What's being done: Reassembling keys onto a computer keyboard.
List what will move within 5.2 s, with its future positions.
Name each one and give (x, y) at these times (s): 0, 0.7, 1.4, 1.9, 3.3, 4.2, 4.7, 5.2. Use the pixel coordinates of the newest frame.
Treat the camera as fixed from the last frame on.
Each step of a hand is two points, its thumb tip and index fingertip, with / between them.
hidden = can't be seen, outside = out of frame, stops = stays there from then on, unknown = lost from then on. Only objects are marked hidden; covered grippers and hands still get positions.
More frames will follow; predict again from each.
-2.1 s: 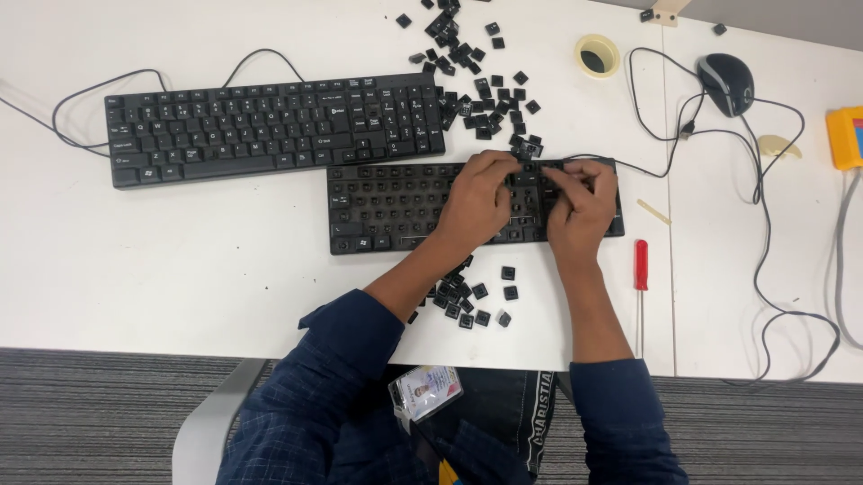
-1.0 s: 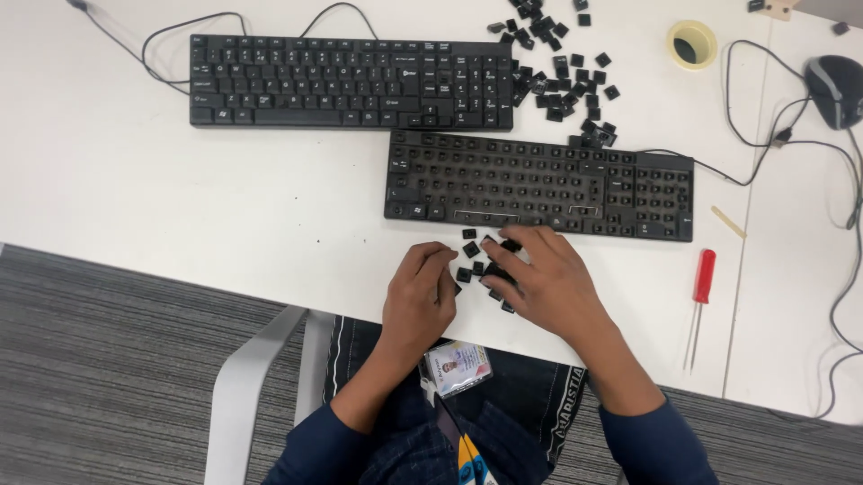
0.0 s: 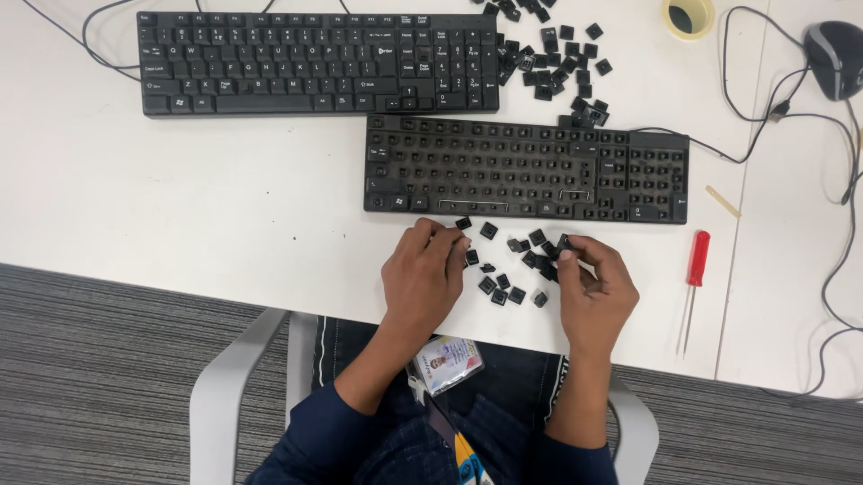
left hand: (463, 242)/(458, 238) (460, 237)/(438, 251) (445, 288)/(442, 272) (464, 281)/(469, 274) (475, 279)/(471, 259) (479, 269)/(467, 270) (475, 262)/(466, 260) (474, 282)/(473, 276)
right hand: (562, 252)/(569, 237) (562, 258)/(562, 245) (571, 260)/(579, 246) (474, 304)/(486, 284) (504, 286)/(522, 267) (532, 288)/(536, 268) stops

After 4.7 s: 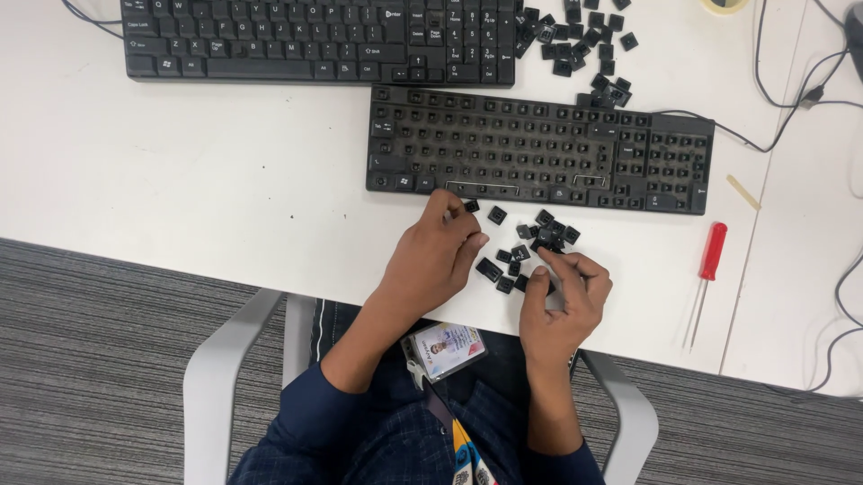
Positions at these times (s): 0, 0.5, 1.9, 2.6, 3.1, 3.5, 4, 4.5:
wide black keycap: hidden hidden hidden hidden (558, 263) (519, 234) stops
left hand: (484, 241)/(474, 238) (481, 262)/(481, 256) (477, 235)/(472, 229) (472, 242)/(475, 228) (482, 259)/(490, 251) (467, 252)/(470, 234) (473, 254)/(472, 232) (476, 255)/(475, 233)
right hand: (541, 270)/(544, 249) (540, 271)/(542, 252) (540, 272)/(540, 254) (500, 278)/(504, 265) (521, 271)/(523, 257) (580, 275)/(603, 250) (543, 261)/(577, 214) (529, 258)/(553, 229)

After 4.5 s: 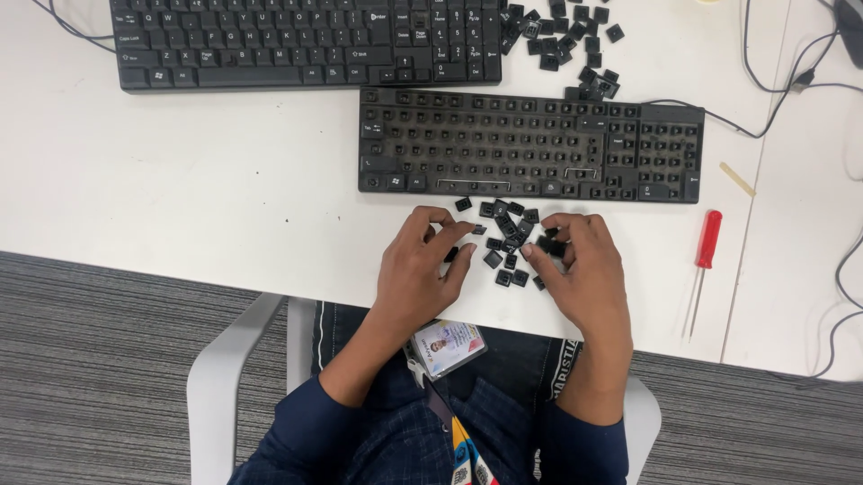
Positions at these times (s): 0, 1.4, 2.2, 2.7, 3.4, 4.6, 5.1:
left hand: (471, 250)/(469, 228) (473, 251)/(471, 231) (472, 251)/(470, 229) (469, 247)/(468, 225) (470, 239)/(458, 213) (469, 226)/(459, 227) (475, 234)/(473, 223)
right hand: (525, 251)/(547, 222) (582, 257)/(598, 257) (495, 234)/(512, 226) (525, 260)/(540, 251) (552, 237)/(543, 221) (541, 232)/(545, 230) (568, 241)/(591, 229)

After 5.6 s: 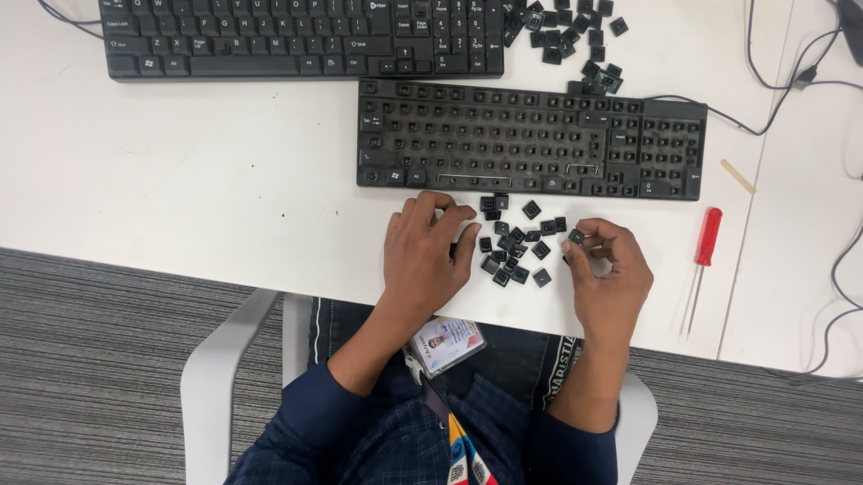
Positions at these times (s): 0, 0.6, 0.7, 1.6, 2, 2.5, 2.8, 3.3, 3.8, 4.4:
small black keycap: (576, 236) (565, 238) (565, 237) (572, 229) (555, 160) (510, 89) (524, 91) (524, 83) (469, 82) (460, 75)
left hand: (473, 228)/(471, 215) (474, 228)/(472, 217) (474, 229)/(472, 218) (474, 228)/(472, 217) (452, 174)/(424, 123) (471, 149)/(420, 82) (474, 150)/(427, 83) (495, 154)/(453, 81) (426, 85)/(436, 69) (441, 91)/(455, 77)
right hand: (565, 243)/(584, 227) (564, 242)/(575, 220) (563, 242)/(575, 220) (559, 232)/(573, 211) (546, 168)/(559, 142) (505, 100)/(506, 77) (518, 98)/(523, 76) (518, 91)/(523, 68) (465, 96)/(468, 71) (463, 83)/(463, 65)

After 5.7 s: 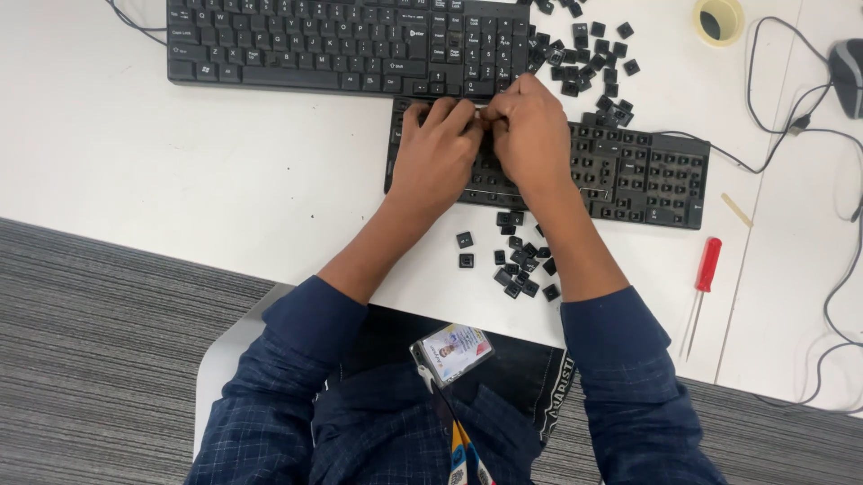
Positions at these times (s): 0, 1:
right hand: (500, 118)/(488, 113) (505, 218)/(527, 228)

